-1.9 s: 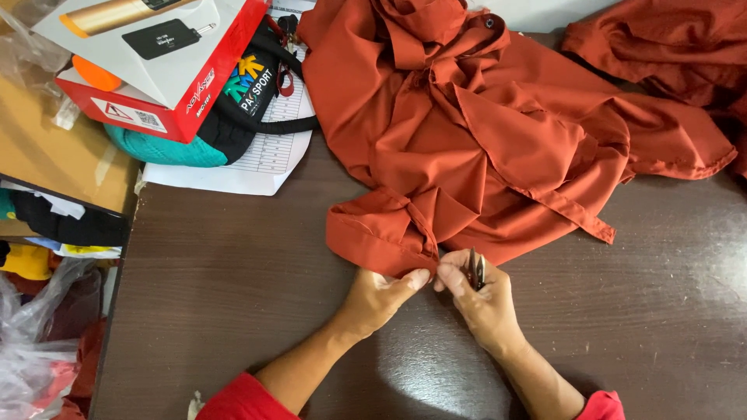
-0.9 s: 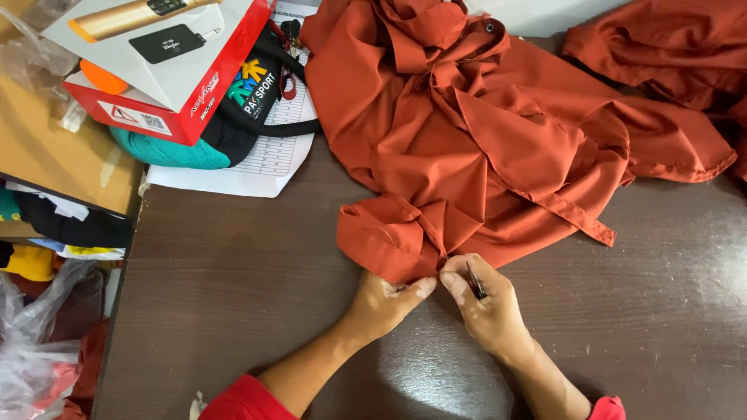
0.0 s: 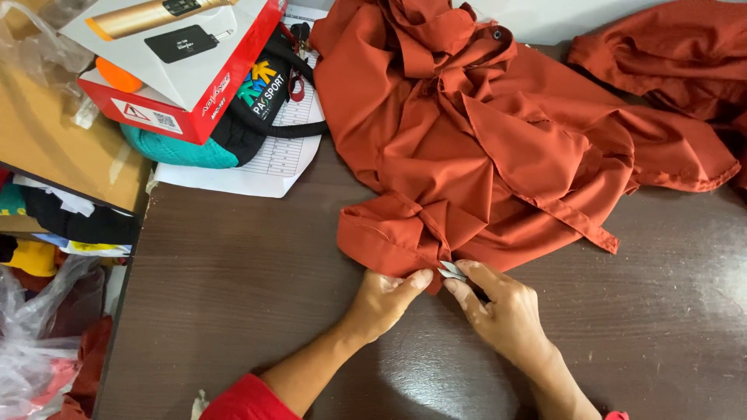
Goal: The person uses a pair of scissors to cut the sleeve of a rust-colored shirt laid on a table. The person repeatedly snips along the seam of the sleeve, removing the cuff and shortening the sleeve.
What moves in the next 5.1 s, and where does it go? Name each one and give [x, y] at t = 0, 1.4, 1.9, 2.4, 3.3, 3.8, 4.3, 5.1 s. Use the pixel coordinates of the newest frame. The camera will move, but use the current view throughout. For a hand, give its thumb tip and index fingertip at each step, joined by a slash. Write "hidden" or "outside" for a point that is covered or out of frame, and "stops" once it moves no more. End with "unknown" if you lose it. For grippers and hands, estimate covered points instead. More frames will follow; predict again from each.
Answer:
small thread-snip scissors: [460, 276] [465, 331] [468, 270] [454, 277] [432, 252] [449, 214] [427, 226] [423, 220]
left hand: [430, 271]/[428, 278] [427, 271]/[417, 286] [421, 264]/[388, 288] [428, 272]/[409, 287] [381, 195]/[379, 200] [374, 191]/[373, 200] [393, 205]/[383, 214] [391, 203]/[376, 221]
right hand: [450, 288]/[461, 266] [437, 334]/[448, 335] [458, 278]/[473, 276] [447, 282]/[461, 287] [401, 243]/[403, 244] [423, 200]/[421, 194] [411, 215]/[410, 214] [412, 224]/[426, 215]

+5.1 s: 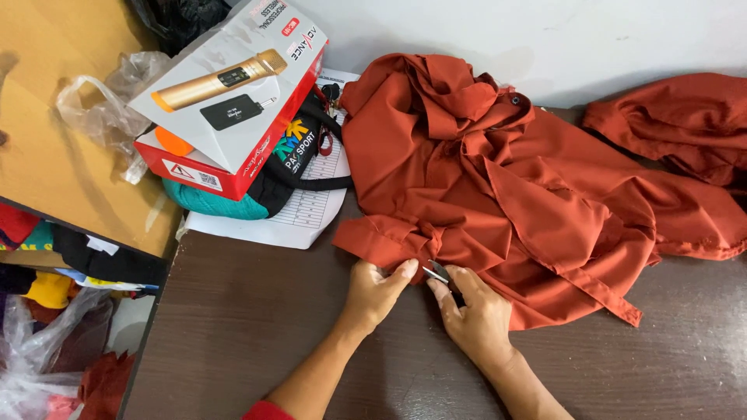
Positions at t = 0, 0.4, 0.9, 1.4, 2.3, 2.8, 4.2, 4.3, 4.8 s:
small thread-snip scissors: [444, 278] [441, 276] [439, 321] [456, 288] [427, 307] [447, 277] [435, 296] [417, 312] [450, 280]
left hand: [414, 262]/[399, 280] [417, 266]/[394, 282] [416, 263]/[399, 278] [413, 271]/[405, 286] [410, 258]/[398, 272] [410, 258]/[386, 284] [421, 266]/[418, 273] [417, 262]/[407, 279] [410, 256]/[387, 279]
right hand: [432, 281]/[446, 273] [433, 284]/[444, 271] [410, 327]/[424, 306] [434, 269]/[439, 263] [409, 320]/[421, 295] [436, 282]/[448, 274] [436, 299]/[438, 291] [418, 312]/[420, 304] [442, 285]/[456, 279]

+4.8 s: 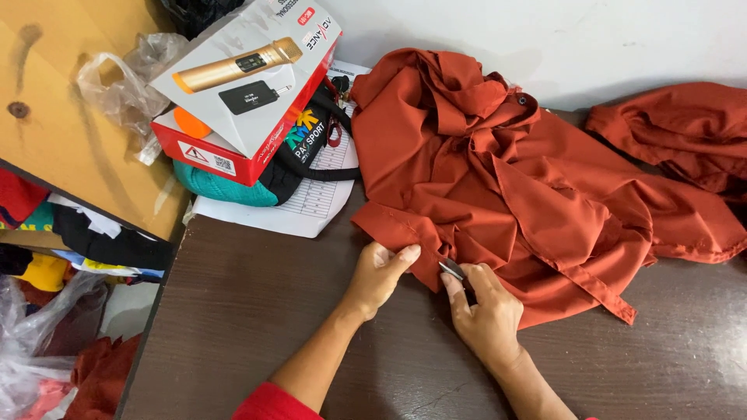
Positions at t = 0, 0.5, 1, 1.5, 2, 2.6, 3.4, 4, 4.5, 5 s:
small thread-snip scissors: [455, 273] [452, 272] [453, 269] [448, 297] [458, 272] [455, 271] [453, 290] [479, 352] hidden hidden
left hand: [418, 248]/[395, 268] [423, 254]/[404, 272] [427, 258]/[402, 281] [421, 255]/[400, 283] [424, 256]/[400, 274] [429, 261]/[419, 275] [426, 266]/[420, 267] [417, 257]/[389, 270] [418, 256]/[417, 269] [415, 254]/[412, 270]
right hand: [447, 277]/[460, 272] [444, 274]/[455, 271] [448, 270]/[455, 269] [445, 292]/[439, 285] [448, 274]/[464, 268] [446, 272]/[456, 275] [435, 287]/[444, 289] [448, 319]/[460, 340] [486, 342]/[487, 346] [494, 314]/[489, 303]

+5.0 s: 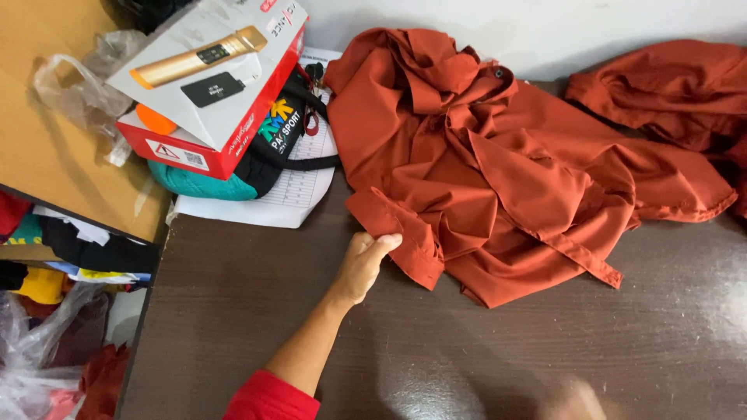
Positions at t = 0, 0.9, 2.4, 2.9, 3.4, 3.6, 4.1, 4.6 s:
small thread-snip scissors: hidden [470, 274] [448, 271] [446, 272] [461, 270] [453, 266] [447, 265] [442, 265]
left hand: [397, 239]/[395, 254] [421, 259]/[423, 242] [413, 247]/[393, 261] [413, 249]/[390, 264] [418, 253]/[407, 254] [419, 252]/[422, 233] [405, 243]/[384, 261] [410, 250]/[396, 268]
right hand: [479, 292]/[473, 281] [448, 266]/[441, 272] [439, 274]/[452, 263] [436, 272]/[447, 261] [435, 271]/[452, 260] [437, 266]/[440, 258] [438, 270]/[449, 259] [434, 265]/[445, 259]

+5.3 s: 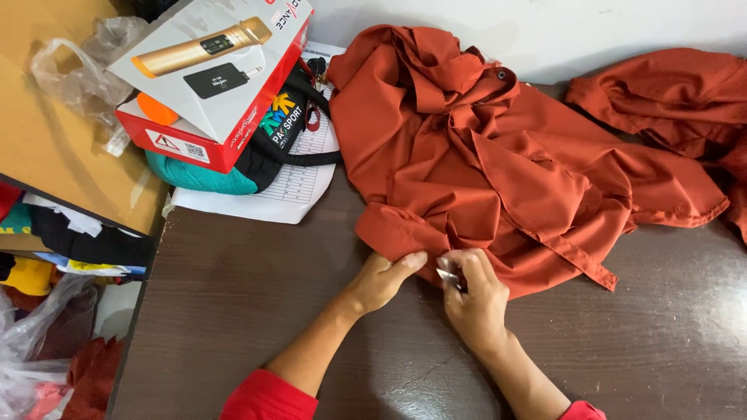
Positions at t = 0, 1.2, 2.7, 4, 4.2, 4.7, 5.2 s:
small thread-snip scissors: [453, 276] [452, 283] [476, 278] [477, 282] [476, 280] [484, 292] [477, 317]
left hand: [422, 254]/[429, 255] [364, 222]/[363, 222] [442, 272]/[413, 300] [430, 253]/[439, 278] [432, 256]/[444, 277] [435, 256]/[436, 282] [430, 255]/[406, 285]
right hand: [454, 274]/[446, 267] [441, 284]/[431, 281] [467, 275]/[468, 270] [466, 287]/[475, 272] [465, 288]/[474, 274] [452, 299]/[473, 284] [441, 314]/[462, 320]

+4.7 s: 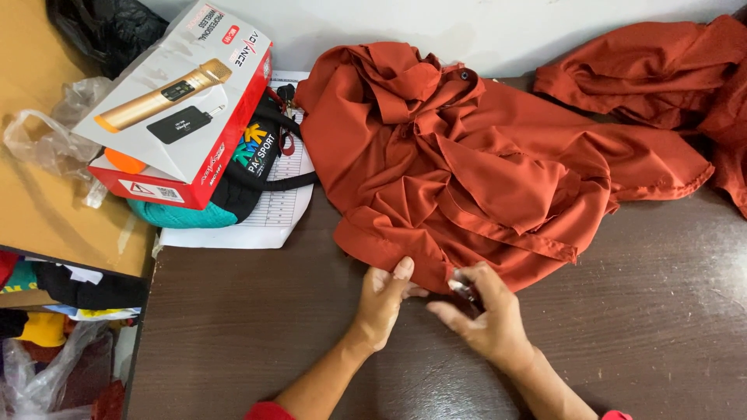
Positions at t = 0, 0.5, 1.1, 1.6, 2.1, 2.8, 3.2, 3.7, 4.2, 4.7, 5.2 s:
small thread-snip scissors: [466, 291] [460, 317] [447, 300] [454, 280] [455, 281] [462, 288] [451, 298] [462, 287] stops
left hand: [412, 262]/[416, 287] [409, 261]/[389, 293] [417, 266]/[395, 296] [420, 270]/[408, 293] [423, 271]/[407, 295] [439, 284]/[443, 271] [431, 274]/[430, 262] [424, 275]/[427, 263] [426, 277]/[430, 268] [430, 279]/[440, 273] [430, 279]/[440, 268]
right hand: [435, 302]/[455, 284] [424, 319]/[447, 322] [435, 319]/[435, 296] [447, 285]/[455, 273] [449, 282]/[455, 274] [459, 284]/[456, 280] [451, 302]/[448, 287] [447, 295]/[456, 276] [448, 291]/[460, 277] [448, 289]/[458, 281] [450, 288]/[461, 286]

